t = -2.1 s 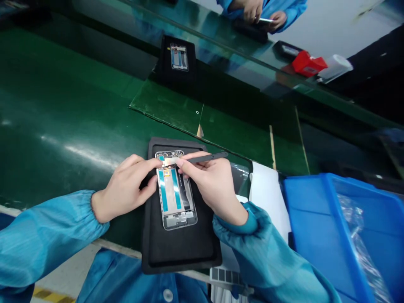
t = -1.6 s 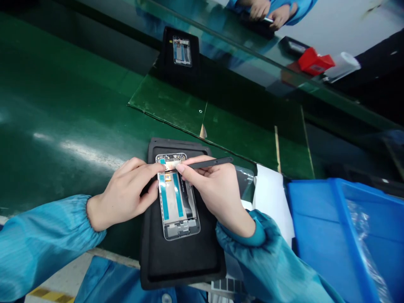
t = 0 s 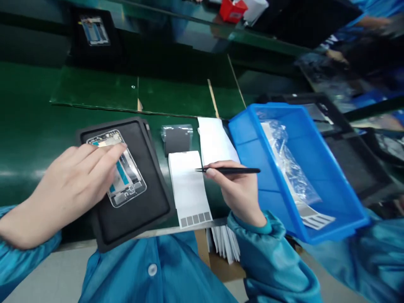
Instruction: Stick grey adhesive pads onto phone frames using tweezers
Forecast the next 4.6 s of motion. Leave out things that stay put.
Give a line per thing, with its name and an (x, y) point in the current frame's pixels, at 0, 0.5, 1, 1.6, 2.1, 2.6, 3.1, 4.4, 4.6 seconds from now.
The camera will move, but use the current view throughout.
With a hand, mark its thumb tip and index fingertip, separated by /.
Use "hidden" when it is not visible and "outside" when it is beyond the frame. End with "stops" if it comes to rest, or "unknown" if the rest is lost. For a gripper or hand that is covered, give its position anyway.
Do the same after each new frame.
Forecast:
black tweezers: (230, 170) (226, 227) (226, 228) (239, 226) (234, 212) (190, 201) (170, 168) (129, 137) (129, 137)
small grey adhesive pad: (190, 221) (190, 221) (190, 221) (200, 225) (187, 212) (151, 207) (140, 177) (110, 155) (110, 156)
left hand: (117, 170)/(131, 149) (193, 197)/(203, 195) (193, 195)/(202, 196) (193, 195)/(202, 195) (187, 219)/(189, 203) (141, 208)/(142, 197) (94, 170)/(92, 154) (91, 164)/(92, 152) (92, 165)/(94, 153)
right hand: (206, 169)/(209, 165) (206, 224)/(207, 223) (206, 226)/(206, 224) (215, 224)/(220, 223) (202, 211)/(212, 208) (164, 203)/(168, 197) (145, 171)/(149, 167) (106, 146)/(114, 146) (108, 147)/(115, 146)

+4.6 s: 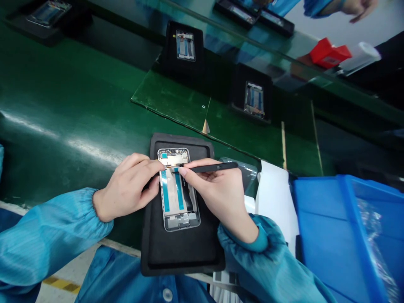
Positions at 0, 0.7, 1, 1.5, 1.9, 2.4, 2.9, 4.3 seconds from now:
black tweezers: (208, 167) (237, 187) (263, 208) (284, 222) (283, 222) (281, 271) (265, 266) (248, 250)
black foam tray with phone frame: (183, 205) (183, 205) (183, 205) (160, 211) (87, 159) (92, 174) (92, 174) hidden
left hand: (156, 177)/(166, 168) (158, 185)/(175, 176) (156, 189)/(168, 178) (135, 173)/(120, 137) (71, 131)/(40, 98) (203, 221)/(194, 233) (201, 227)/(193, 239) (191, 219)/(185, 231)
right hand: (180, 167)/(184, 168) (207, 180)/(211, 179) (229, 198)/(233, 196) (254, 211)/(252, 205) (255, 214)/(253, 207) (232, 249)/(247, 251) (219, 244)/(233, 246) (210, 234)/(215, 230)

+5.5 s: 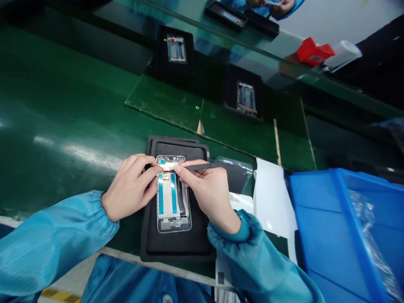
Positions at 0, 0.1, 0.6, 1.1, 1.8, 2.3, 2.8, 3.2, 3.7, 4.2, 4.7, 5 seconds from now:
black tweezers: (199, 167) (199, 167) (199, 168) (226, 223) outside outside outside (321, 299) (244, 236) (215, 191) (201, 177) (202, 178)
small grey adhesive pad: (221, 278) (221, 278) (221, 278) (221, 278) (221, 278) (221, 278) (250, 296) (227, 251) (187, 217) (174, 187) (166, 178) (166, 178)
left hand: (156, 177)/(163, 171) (156, 178)/(163, 171) (158, 181)/(166, 170) (184, 184)/(188, 169) (223, 253)/(231, 247) (224, 256)/(232, 247) (230, 256)/(238, 245) (242, 276)/(227, 260) (189, 222)/(184, 224) (152, 180)/(156, 178) (156, 184)/(158, 179) (156, 183)/(158, 179)

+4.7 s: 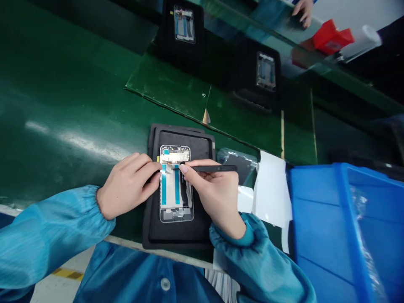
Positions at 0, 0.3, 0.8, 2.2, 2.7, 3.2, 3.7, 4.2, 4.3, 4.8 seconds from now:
black tweezers: (208, 168) (208, 169) (206, 169) (271, 237) (297, 255) (298, 263) outside outside outside outside
black foam tray with phone frame: (181, 189) (181, 189) (181, 189) (178, 187) (102, 142) (71, 118) stops
small grey adhesive pad: (233, 267) (233, 267) (233, 267) (233, 267) (233, 267) (233, 267) (233, 267) (233, 267) (233, 267) (249, 276)
left hand: (159, 174)/(161, 169) (159, 174)/(161, 169) (159, 174)/(161, 169) (154, 183)/(161, 163) (71, 125)/(78, 117) (212, 201)/(209, 185) (235, 253)/(230, 243) (236, 254)/(231, 244) (237, 254)/(231, 244) (265, 267)/(255, 258)
right hand: (181, 166)/(185, 165) (181, 166)/(185, 165) (181, 165)/(185, 166) (239, 224)/(240, 219) (271, 239)/(269, 235) (271, 252)/(272, 248) (259, 287)/(266, 290) (258, 285)/(266, 289) (257, 285)/(265, 289) (286, 297)/(296, 301)

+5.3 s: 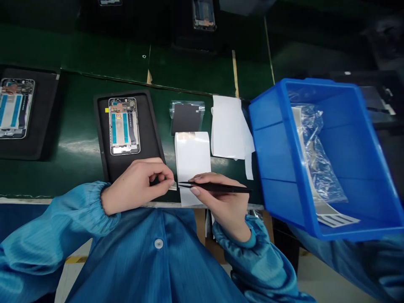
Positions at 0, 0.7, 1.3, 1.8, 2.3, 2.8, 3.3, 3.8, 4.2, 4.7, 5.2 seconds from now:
black tweezers: (215, 187) (185, 174) (167, 136) (142, 116) (142, 118) (142, 119) (142, 120) (150, 119) (194, 131) (235, 128) (246, 115)
small grey adhesive pad: (174, 185) (155, 178) (141, 145) (123, 130) (122, 131) (122, 132) (122, 132) (122, 131) hidden hidden hidden
left hand: (171, 181)/(174, 185) (147, 171)/(151, 174) (133, 161)/(130, 157) (111, 139)/(111, 129) (111, 138)/(112, 129) (111, 139)/(111, 129) (113, 139)/(115, 129) (114, 143)/(121, 130) (112, 141)/(118, 130) (132, 139)/(135, 133) (195, 112)/(195, 101)
right hand: (189, 186)/(194, 182) (163, 174)/(166, 171) (146, 138)/(151, 136) (123, 122)/(127, 122) (124, 124)/(127, 123) (124, 125)/(127, 124) (125, 125)/(128, 124) (131, 124)/(135, 122) (169, 133)/(174, 131) (214, 125)/(218, 124) (222, 110)/(226, 108)

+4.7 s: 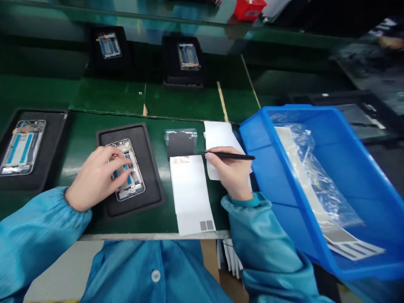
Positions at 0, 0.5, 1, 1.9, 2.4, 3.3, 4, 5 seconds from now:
black tweezers: (226, 156) (234, 144) (231, 144) (230, 143) (221, 140) (136, 142) (135, 143) (211, 143)
black foam tray with phone frame: (129, 169) (129, 169) (129, 169) (129, 169) (129, 169) (129, 169) (129, 169) (108, 172)
left hand: (130, 170)/(133, 163) (188, 139)/(188, 130) (199, 137)/(197, 137) (198, 137)/(195, 138) (168, 134)/(168, 119) (110, 161)/(115, 154) (110, 161)/(116, 153) (81, 159)/(76, 165)
right hand: (206, 153)/(210, 151) (211, 140)/(215, 137) (213, 140)/(219, 136) (212, 139)/(217, 137) (200, 138)/(205, 135) (119, 147)/(124, 147) (120, 148)/(124, 148) (190, 142)/(195, 140)

